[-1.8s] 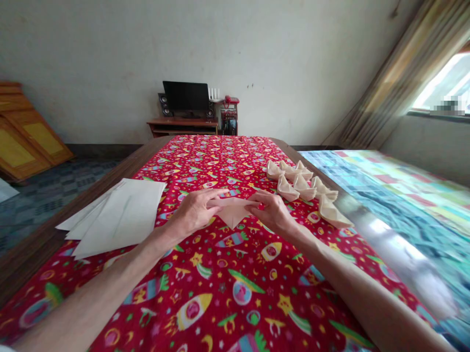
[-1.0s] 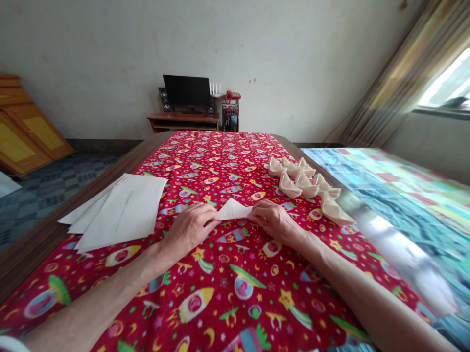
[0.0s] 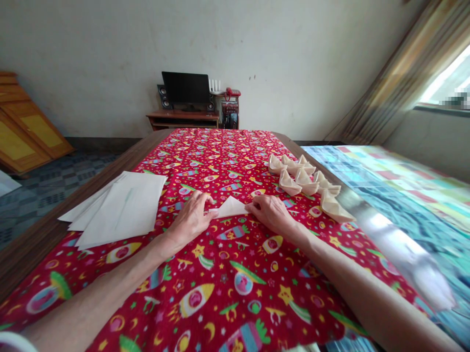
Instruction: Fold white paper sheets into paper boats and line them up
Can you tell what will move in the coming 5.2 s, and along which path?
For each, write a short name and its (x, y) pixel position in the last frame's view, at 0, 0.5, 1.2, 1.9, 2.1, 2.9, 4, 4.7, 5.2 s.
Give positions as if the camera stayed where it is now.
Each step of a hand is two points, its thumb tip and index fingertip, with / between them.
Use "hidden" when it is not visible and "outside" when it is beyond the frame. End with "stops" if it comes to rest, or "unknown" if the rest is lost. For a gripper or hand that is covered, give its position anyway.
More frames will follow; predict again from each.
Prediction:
white folded paper boat: (231, 207) (233, 205) (232, 206) (230, 207) (230, 205) (226, 198) (232, 208) (232, 220) (234, 220)
left hand: (216, 209)/(214, 204) (237, 228)/(244, 211) (228, 232)/(233, 214) (218, 219)/(227, 205) (226, 215)/(233, 207) (226, 203)/(215, 180) (228, 203)/(232, 201) (223, 215)/(232, 215) (225, 223)/(235, 222)
right hand: (249, 206)/(256, 212) (251, 205)/(255, 209) (246, 234)/(240, 213) (242, 214)/(243, 217) (239, 212)/(239, 213) (240, 203)/(240, 204) (241, 200)/(239, 202) (242, 214)/(237, 213) (242, 215)/(236, 215)

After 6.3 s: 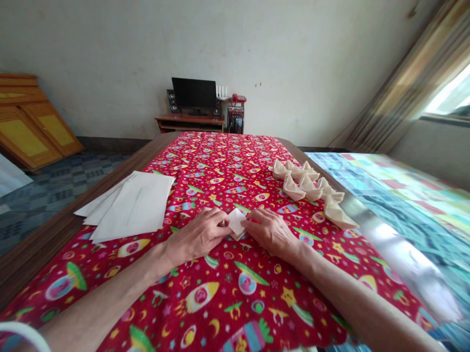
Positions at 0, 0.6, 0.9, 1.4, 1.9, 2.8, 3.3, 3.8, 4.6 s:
left hand: (227, 234)/(234, 236) (226, 234)/(233, 234) (221, 229)/(224, 229) (216, 221)/(223, 221) (226, 225)/(229, 228) (225, 220)/(220, 223) (225, 231)/(241, 222) (217, 235)/(241, 222) (209, 219)/(219, 221)
right hand: (246, 227)/(244, 226) (244, 235)/(239, 230) (244, 234)/(239, 231) (243, 234)/(239, 231) (243, 227)/(244, 230) (241, 218)/(248, 220) (242, 218)/(247, 220) (243, 231)/(236, 226) (248, 234)/(243, 233)

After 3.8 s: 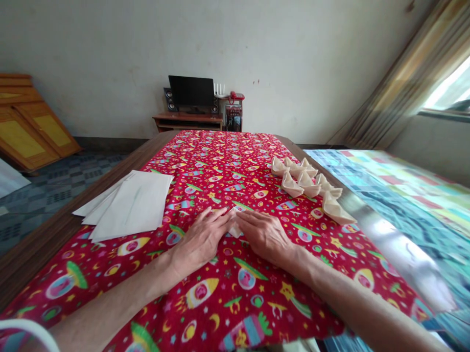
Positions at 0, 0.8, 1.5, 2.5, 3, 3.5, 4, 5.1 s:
white folded paper boat: (235, 222) (233, 222) (230, 204) (230, 221) (229, 221) (228, 222) (227, 218) (225, 216)
left hand: (216, 232)/(240, 220) (207, 217)/(218, 218) (229, 201)/(231, 214) (223, 223)/(226, 225) (206, 234)/(231, 237) (221, 233)/(226, 227) (221, 229)/(225, 229) (218, 220)/(212, 225)
right hand: (242, 228)/(235, 224) (247, 231)/(242, 230) (237, 213)/(235, 214) (240, 220)/(237, 222) (242, 223)/(236, 223) (240, 233)/(234, 230) (238, 229)/(234, 227) (234, 215)/(239, 217)

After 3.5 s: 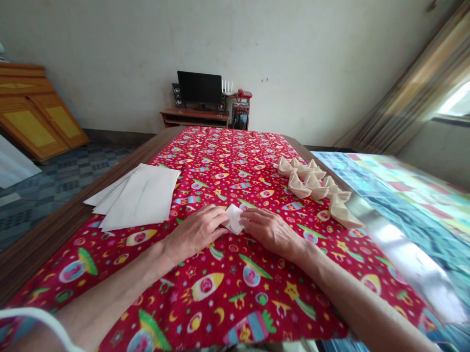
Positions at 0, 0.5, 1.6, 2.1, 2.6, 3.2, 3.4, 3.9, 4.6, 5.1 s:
white folded paper boat: (234, 219) (233, 215) (231, 213) (235, 211) (232, 211) (232, 213) (230, 213) (228, 211) (234, 214) (234, 215)
left hand: (227, 230)/(231, 224) (227, 226)/(231, 226) (224, 217)/(217, 222) (223, 225)/(241, 216) (213, 229)/(238, 215) (212, 222)/(226, 218) (220, 218)/(232, 209) (226, 215)/(232, 210) (226, 210)/(232, 191) (226, 214)/(239, 207)
right hand: (246, 231)/(239, 227) (244, 226)/(239, 225) (239, 213)/(244, 215) (239, 212)/(246, 215) (243, 229)/(233, 223) (250, 224)/(244, 223) (241, 221)/(238, 219) (237, 217)/(235, 216) (241, 210)/(241, 207) (241, 213)/(239, 211)

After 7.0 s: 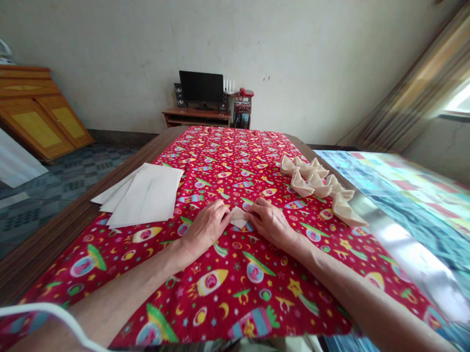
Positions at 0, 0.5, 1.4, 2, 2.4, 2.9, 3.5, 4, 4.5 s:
white folded paper boat: (239, 217) (238, 218) (238, 218) (238, 208) (242, 214) (241, 216) stops
left hand: (230, 214)/(228, 220) (230, 214)/(226, 219) (229, 214)/(222, 216) (230, 207)/(227, 214) (239, 210)/(234, 214) (235, 219)/(237, 220) (235, 212)/(230, 215) (234, 212)/(228, 215) (236, 205)/(235, 206)
right hand: (247, 215)/(248, 216) (245, 214)/(247, 214) (244, 217)/(249, 215) (237, 219)/(244, 229) (248, 210)/(246, 207) (250, 223)/(252, 225) (249, 214)/(252, 219) stops

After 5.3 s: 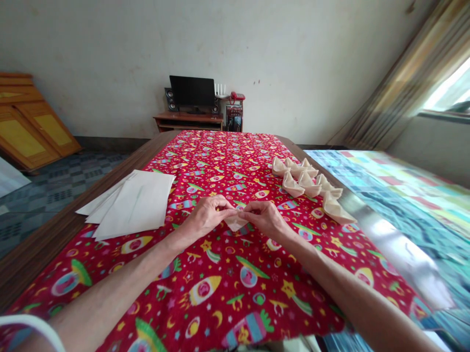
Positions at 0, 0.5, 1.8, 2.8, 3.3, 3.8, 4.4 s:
white folded paper boat: (236, 220) (237, 205) (242, 209) (236, 210) (236, 210) (238, 216) (240, 210)
left hand: (237, 210)/(234, 214) (223, 198)/(223, 202) (217, 226)/(242, 212) (213, 220)/(225, 214) (221, 206)/(223, 194) (228, 206)/(228, 208) (233, 207)/(231, 200)
right hand: (239, 214)/(242, 220) (251, 203)/(251, 207) (255, 208)/(250, 202) (256, 221)/(249, 224) (252, 212)/(250, 213) (244, 213)/(245, 211) (249, 209)/(248, 213)

